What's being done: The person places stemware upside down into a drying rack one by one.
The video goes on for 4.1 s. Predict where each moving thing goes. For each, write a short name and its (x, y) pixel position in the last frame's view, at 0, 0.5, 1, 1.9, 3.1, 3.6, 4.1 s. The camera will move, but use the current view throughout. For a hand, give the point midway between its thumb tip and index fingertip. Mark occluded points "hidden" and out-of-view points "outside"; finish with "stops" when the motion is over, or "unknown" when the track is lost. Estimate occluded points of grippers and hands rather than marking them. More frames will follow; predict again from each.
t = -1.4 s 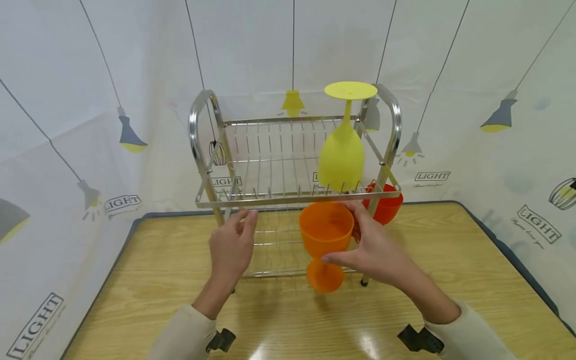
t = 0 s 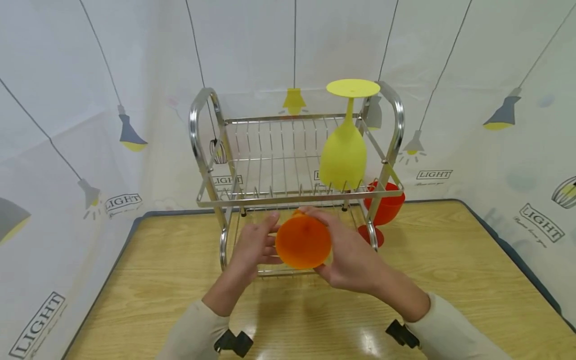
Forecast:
orange plastic wine glass: (303, 240) (303, 243) (302, 243) (285, 227) (301, 251) (306, 246) (317, 229)
left hand: (283, 219) (292, 221) (296, 223) (281, 219) (303, 244) (291, 243) (269, 229)

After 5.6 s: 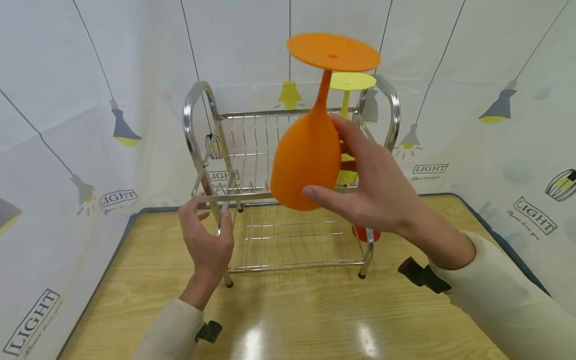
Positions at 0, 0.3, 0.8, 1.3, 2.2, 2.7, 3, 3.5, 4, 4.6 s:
orange plastic wine glass: (312, 138) (308, 128) (306, 118) (297, 123) (296, 139) stops
right hand: (310, 158) (306, 143) (303, 132) (297, 136) (299, 151) (297, 156) (298, 153) (313, 142) (341, 149) (368, 161)

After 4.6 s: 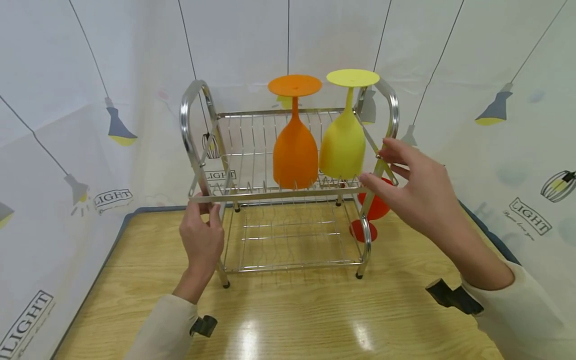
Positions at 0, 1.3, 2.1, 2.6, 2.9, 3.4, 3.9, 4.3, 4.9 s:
red plastic wine glass: (374, 205) (374, 205) (374, 205) (374, 205) (371, 199) (370, 198) (376, 198) (382, 193) (378, 194)
right hand: (367, 161) (382, 194) (388, 195) (375, 195) (370, 194) (370, 193) (378, 190) (392, 185) (400, 190)

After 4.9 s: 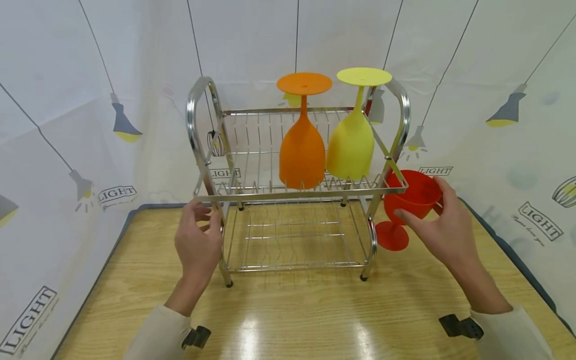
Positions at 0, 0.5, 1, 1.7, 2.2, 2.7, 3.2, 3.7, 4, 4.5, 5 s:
red plastic wine glass: (408, 203) (409, 216) (396, 227) (352, 239) (328, 241) (307, 240) (305, 242) (302, 241) (296, 235) (289, 231) (288, 234)
left hand: (216, 205) (220, 209) (233, 209) (257, 207) (271, 208) (279, 215) (290, 220) (291, 222) (286, 222) (284, 224) (294, 232)
right hand: (408, 192) (408, 201) (396, 210) (354, 228) (329, 239) (311, 241) (310, 247) (313, 244) (315, 242) (318, 236) (319, 233)

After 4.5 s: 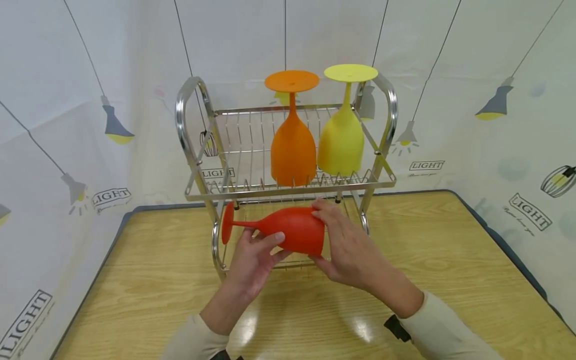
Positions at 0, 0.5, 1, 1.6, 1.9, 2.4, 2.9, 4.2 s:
red plastic wine glass: (282, 228) (280, 231) (280, 229) (283, 230) (282, 233) (271, 216) (213, 141) (243, 141)
left hand: (278, 222) (287, 229) (289, 229) (292, 236) (293, 232) (272, 212) (213, 143) (247, 138)
right hand: (311, 232) (312, 230) (328, 216) (359, 201) (365, 197) (367, 185) stops

